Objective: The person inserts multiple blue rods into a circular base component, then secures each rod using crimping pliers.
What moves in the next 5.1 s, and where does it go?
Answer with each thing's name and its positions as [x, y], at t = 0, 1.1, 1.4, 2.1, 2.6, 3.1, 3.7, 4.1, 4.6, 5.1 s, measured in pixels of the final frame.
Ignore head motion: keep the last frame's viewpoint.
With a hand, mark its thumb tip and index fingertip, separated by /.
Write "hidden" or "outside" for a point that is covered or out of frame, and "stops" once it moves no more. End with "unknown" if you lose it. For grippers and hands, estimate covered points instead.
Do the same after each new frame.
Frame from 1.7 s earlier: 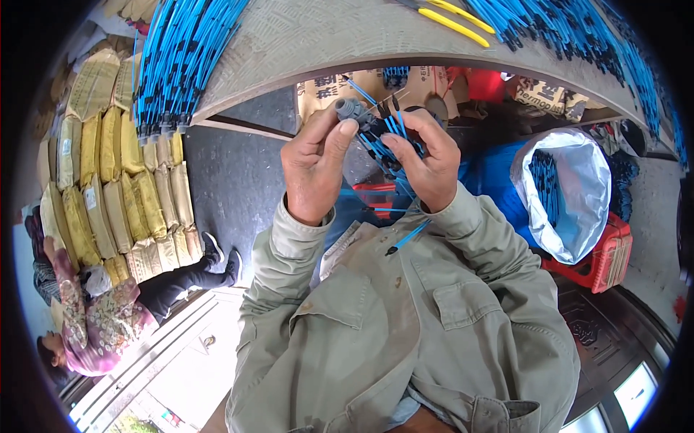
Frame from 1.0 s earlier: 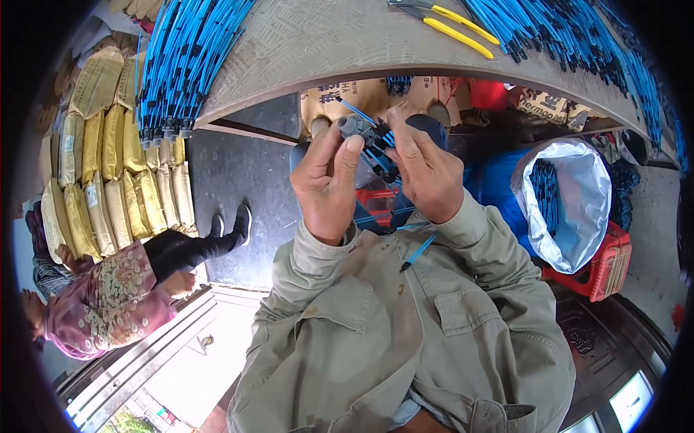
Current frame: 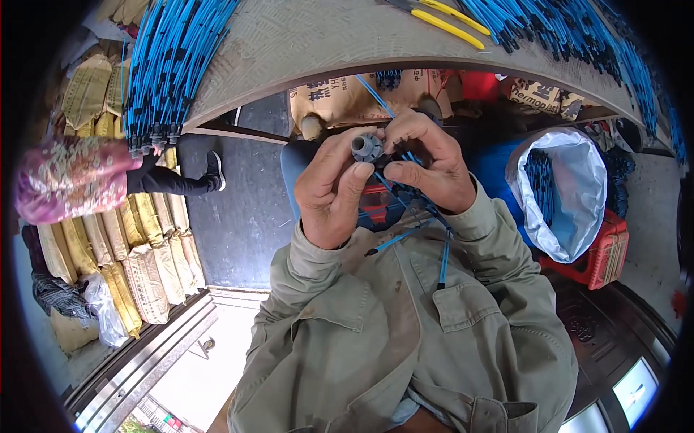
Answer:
blue rod bundle with gray circular hub: [385, 162] [356, 154] [352, 162] [366, 184] [386, 194] [293, 197] [279, 241] [270, 241] [275, 235] [262, 239]
yellow-handled pliers: [432, 13] [432, 13] [432, 13] [432, 13] [432, 13] [432, 13] [306, 117] [228, 162] [310, 201] [313, 211]
left hand: [370, 164]/[368, 133] [331, 145]/[335, 122] [337, 155]/[335, 132] [351, 182]/[349, 151] [409, 179]/[394, 167] [263, 183]/[240, 179] [295, 230]/[277, 224] [296, 231]/[276, 221] [290, 230]/[265, 208] [282, 230]/[259, 212]
right hand: [390, 182]/[390, 149] [385, 162]/[369, 131] [388, 180]/[370, 145] [392, 182]/[382, 172] [422, 195]/[431, 196] [453, 48]/[457, 47] [335, 150]/[332, 143] [281, 201]/[265, 189] [354, 175]/[332, 161] [358, 201]/[340, 189]

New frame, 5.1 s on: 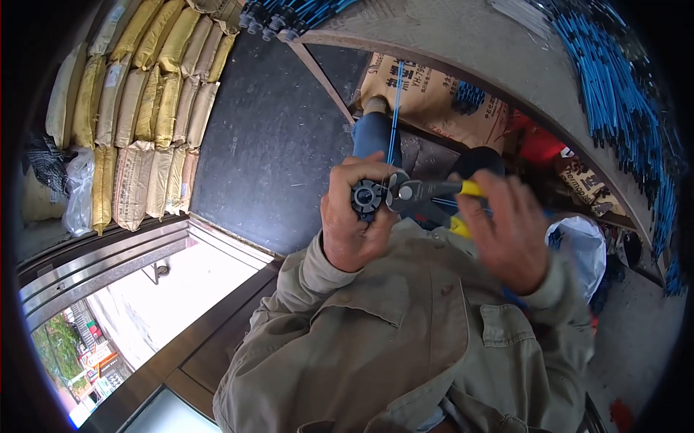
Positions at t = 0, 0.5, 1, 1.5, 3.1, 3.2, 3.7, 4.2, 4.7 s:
blue rod bundle with gray circular hub: [368, 197] [381, 192] [375, 190] [399, 243] [396, 190] [407, 192] [391, 176] [345, 197] [362, 217]
yellow-handled pliers: [445, 199] [470, 161] [450, 165] [477, 247] [467, 188] [473, 190] [464, 172] [385, 147] [454, 177]
left hand: [388, 198]/[390, 170] [394, 190]/[389, 171] [388, 192]/[381, 169] [426, 279]/[437, 219] [432, 229]/[422, 171] [438, 227]/[429, 172] [434, 206]/[412, 132] [405, 213]/[373, 151] [409, 220]/[392, 200]
right hand: [472, 209]/[469, 192] [475, 124]/[480, 122] [456, 143]/[467, 140] [510, 276]/[490, 259] [482, 201]/[481, 180] [482, 201]/[482, 181] [448, 183]/[443, 165] [375, 192]/[372, 166] [458, 185]/[455, 165]

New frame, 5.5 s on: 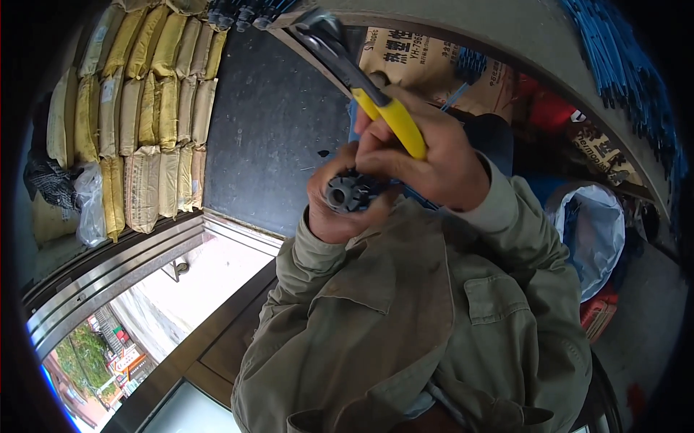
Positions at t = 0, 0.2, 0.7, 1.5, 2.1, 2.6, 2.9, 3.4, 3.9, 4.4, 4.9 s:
blue rod bundle with gray circular hub: [349, 192] [335, 185] [337, 179] [331, 170] [347, 181] [344, 174] [339, 170] [339, 176] [333, 192] [346, 184] [339, 183]
yellow-handled pliers: [369, 95] [386, 117] [423, 144] [426, 145] [411, 166] [432, 121] [422, 125] [421, 147] [423, 183] stops
left hand: [393, 192]/[378, 171] [379, 182]/[365, 165] [379, 170]/[367, 154] [379, 167]/[360, 146] [389, 182]/[377, 164] [385, 173]/[370, 161] [380, 174]/[366, 157] [380, 176]/[364, 158] [384, 239]/[379, 169] [382, 235]/[382, 161] [389, 229]/[385, 163]
right hand: [372, 167]/[375, 152] [403, 160]/[396, 143] [457, 136]/[441, 112] [435, 117]/[436, 99] [419, 155]/[414, 142] [426, 93]/[431, 91] [418, 92]/[417, 90] [443, 144]/[442, 120] [447, 217]/[437, 162] [470, 217]/[446, 151] [479, 203]/[461, 166]

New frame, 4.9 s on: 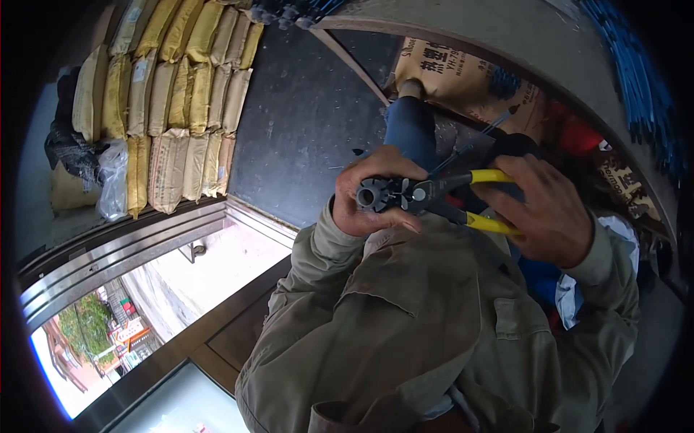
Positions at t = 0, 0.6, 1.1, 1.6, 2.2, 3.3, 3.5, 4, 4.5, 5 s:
blue rod bundle with gray circular hub: [376, 194] [382, 178] [376, 178] [364, 174] [356, 181] [382, 189] [391, 193] [408, 197] [372, 163] [366, 181]
yellow-handled pliers: [458, 199] [456, 173] [469, 171] [425, 185] [435, 186] [480, 187] [491, 188] [498, 187] [479, 160] [458, 192]
left hand: [418, 242]/[422, 179] [430, 211]/[414, 160] [415, 219]/[404, 159] [414, 211]/[395, 157] [334, 233]/[379, 164] [388, 232]/[401, 163] [400, 239]/[410, 170] [413, 237]/[429, 189] [383, 194]/[395, 130] [368, 209]/[385, 143]
right hand: [504, 225]/[492, 190] [479, 192]/[486, 167] [498, 203]/[501, 181] [440, 201]/[447, 188] [455, 205]/[459, 191] [511, 212]/[514, 194] [523, 209]/[526, 187] [523, 220]/[506, 191] [496, 185]/[501, 174] [477, 213]/[483, 203]

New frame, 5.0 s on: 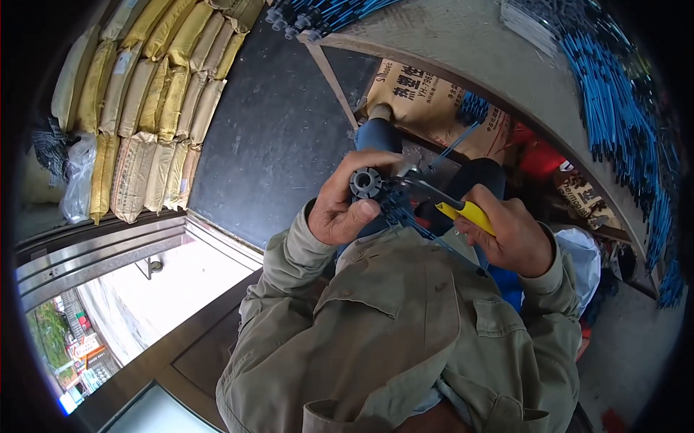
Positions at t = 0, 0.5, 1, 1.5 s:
left hand: [378, 212]/[388, 155] [378, 210]/[384, 162] [379, 213]/[387, 167] [401, 217]/[410, 172]
right hand: [463, 221]/[469, 212] [460, 229]/[469, 214] [473, 225]/[478, 208] [491, 223]/[493, 203]

